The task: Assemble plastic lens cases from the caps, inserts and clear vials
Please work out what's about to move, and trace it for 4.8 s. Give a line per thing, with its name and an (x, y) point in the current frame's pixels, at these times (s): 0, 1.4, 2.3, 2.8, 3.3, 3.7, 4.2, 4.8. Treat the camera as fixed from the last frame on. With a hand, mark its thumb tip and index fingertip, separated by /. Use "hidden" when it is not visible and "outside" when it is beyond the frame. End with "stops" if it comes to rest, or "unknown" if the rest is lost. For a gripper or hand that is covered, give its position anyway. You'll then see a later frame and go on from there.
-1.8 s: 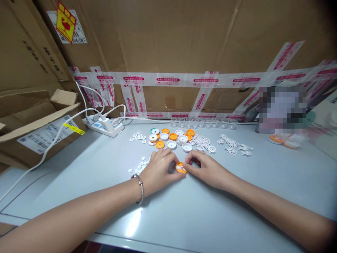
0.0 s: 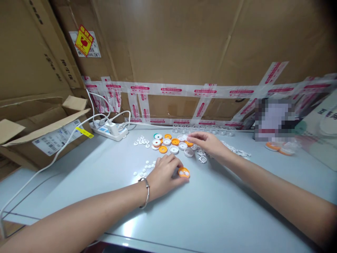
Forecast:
white round cap: (183, 138) (191, 165) (187, 169) (185, 171) (186, 172) (186, 173) stops
right hand: (187, 139)/(186, 139) (193, 164)/(189, 159) (190, 170)/(181, 164) (189, 173)/(180, 170) (189, 178)/(181, 173) (188, 179)/(179, 172) (190, 179)/(182, 167) (217, 140)/(220, 141)

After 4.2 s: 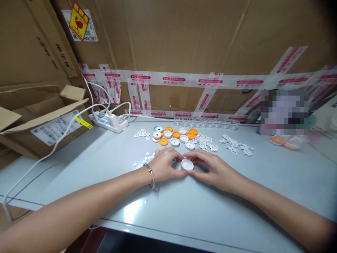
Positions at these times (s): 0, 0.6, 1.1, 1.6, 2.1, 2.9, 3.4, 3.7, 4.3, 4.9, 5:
white round cap: (187, 165) (186, 167) (187, 166) (188, 167) (194, 168) stops
white lens holder stem: hidden hidden hidden (222, 136) (191, 154) (191, 155) (180, 140) (181, 143) (183, 146) (195, 159) (193, 157)
white lens basket: hidden hidden hidden hidden hidden hidden hidden (216, 147) (217, 139) (199, 145) (199, 146)
left hand: (188, 174)/(185, 163) (188, 176)/(182, 166) (189, 174)/(184, 165) (190, 176)/(184, 160) (192, 162)/(196, 150) (195, 162)/(191, 148) (181, 142)/(181, 138) (183, 146)/(183, 142) (186, 151)/(186, 146) (193, 168)/(203, 156) (193, 165)/(202, 153)
right hand: (191, 170)/(183, 159) (221, 132)/(224, 134) (233, 147)/(236, 146) (220, 137)/(222, 136) (195, 155)/(191, 151) (194, 151)/(193, 156) (216, 137)/(220, 139) (215, 147)/(219, 148) (215, 139)/(219, 138) (200, 148)/(196, 146) (199, 151)/(195, 143)

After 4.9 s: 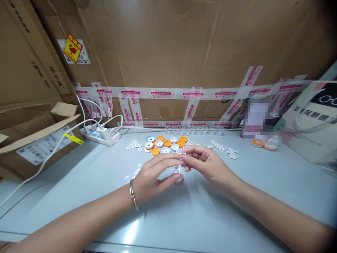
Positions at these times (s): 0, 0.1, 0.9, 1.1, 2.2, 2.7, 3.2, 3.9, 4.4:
white lens holder stem: (179, 167) (177, 165) (173, 153) (176, 157) (179, 160) (179, 159) (180, 163) (179, 168) (167, 151)
white lens basket: (182, 154) (182, 154) (179, 154) (179, 154) (180, 158) (180, 157) (179, 160) (178, 165) (166, 149)
left hand: (178, 175)/(185, 164) (178, 173)/(184, 161) (175, 162)/(173, 151) (175, 164)/(174, 159) (174, 169)/(183, 166) (175, 172)/(183, 168) (179, 172)/(177, 153) (183, 179)/(184, 160) (170, 159)/(168, 146)
right hand: (183, 157)/(180, 155) (182, 159)/(179, 151) (180, 157)/(179, 147) (179, 159)/(178, 151) (181, 158)/(179, 153) (180, 160)/(177, 152) (181, 158)/(176, 155) (182, 164)/(176, 158) (198, 143)/(201, 143)

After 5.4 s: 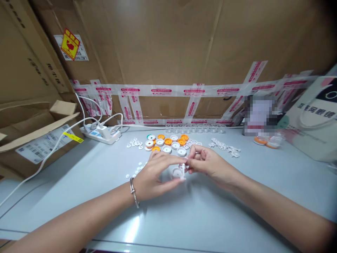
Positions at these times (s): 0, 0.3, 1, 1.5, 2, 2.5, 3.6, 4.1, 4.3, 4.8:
white lens holder stem: (183, 171) (180, 166) (178, 160) (178, 162) (180, 156) (180, 161) (176, 171) stops
white lens basket: (187, 167) (184, 158) (179, 156) (179, 159) (180, 154) (180, 159) hidden hidden hidden hidden
left hand: (182, 180)/(187, 163) (181, 176)/(185, 158) (176, 166)/(181, 152) (176, 166)/(184, 155) (177, 168)/(182, 149) (181, 184)/(175, 170) (180, 182)/(176, 171) (181, 179)/(177, 170) (182, 182)/(176, 171) (182, 182)/(178, 171)
right hand: (182, 163)/(191, 161) (185, 154)/(187, 153) (180, 160)/(180, 152) (179, 161)/(181, 160) (179, 158)/(179, 152) (180, 161)/(177, 156) (179, 174)/(179, 177) (178, 176)/(170, 170) (193, 146)/(188, 141) (218, 130)/(220, 126)

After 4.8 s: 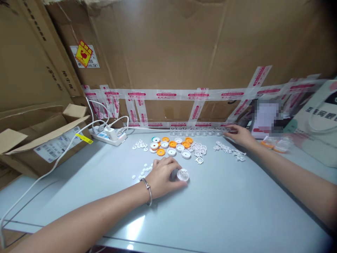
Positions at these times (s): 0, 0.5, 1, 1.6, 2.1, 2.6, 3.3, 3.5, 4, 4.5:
orange cap: hidden hidden hidden hidden hidden hidden (182, 169) (184, 176) (179, 167) (182, 164)
white round cap: (183, 175) (183, 175) (183, 177) (183, 177) (182, 177) (183, 175) (183, 165) (184, 170) (180, 163) (182, 160)
white lens holder stem: (183, 173) (184, 173) (184, 173) hidden hidden hidden (186, 158) (185, 162) (182, 156) (180, 152)
clear vial: (226, 132) (194, 157) (185, 170) (184, 172) (182, 173) (183, 172) (187, 155) (186, 159) (182, 153) (180, 150)
left hand: (188, 185)/(183, 173) (187, 185)/(184, 172) (187, 185)/(184, 174) (188, 184)/(186, 172) (188, 185)/(185, 176) (189, 184)/(186, 173) (189, 170)/(193, 165) (187, 172)/(193, 173) (185, 167)/(189, 162) (180, 160)/(187, 158)
right hand: (223, 134)/(225, 130) (198, 161)/(194, 150) (188, 174)/(179, 162) (188, 176)/(179, 168) (188, 178)/(178, 170) (189, 177)/(179, 170) (188, 160)/(185, 152) (190, 164)/(186, 157) (183, 158)/(190, 156) (185, 170)/(180, 143)

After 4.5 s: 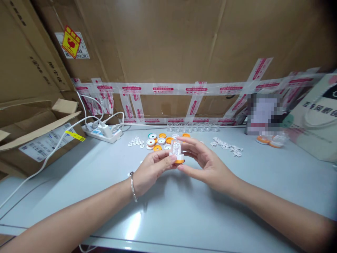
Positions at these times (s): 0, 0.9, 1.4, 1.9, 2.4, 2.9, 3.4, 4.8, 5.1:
orange cap: (179, 162) (176, 161) (182, 156) (240, 131) (246, 142) hidden hidden (260, 142) (260, 142)
white round cap: (178, 157) (175, 157) (182, 152) (240, 127) (246, 138) hidden hidden (261, 139) (261, 139)
clear vial: (176, 147) (174, 150) (182, 144) (241, 123) (249, 134) hidden hidden (262, 135) (262, 135)
small white gear: hidden hidden hidden hidden hidden hidden (129, 144) (179, 167) (179, 166)
left hand: (177, 157)/(184, 154) (180, 159)/(179, 157) (178, 159)/(175, 148) (175, 158)/(178, 160) (175, 158)/(178, 161) (157, 139)/(163, 140) (130, 141)/(128, 142) (178, 164)/(177, 164) (152, 143)/(152, 145)
right hand: (181, 168)/(176, 139) (180, 160)/(173, 162) (186, 150)/(184, 151) (235, 128)/(242, 126) (242, 139)/(246, 133) unknown

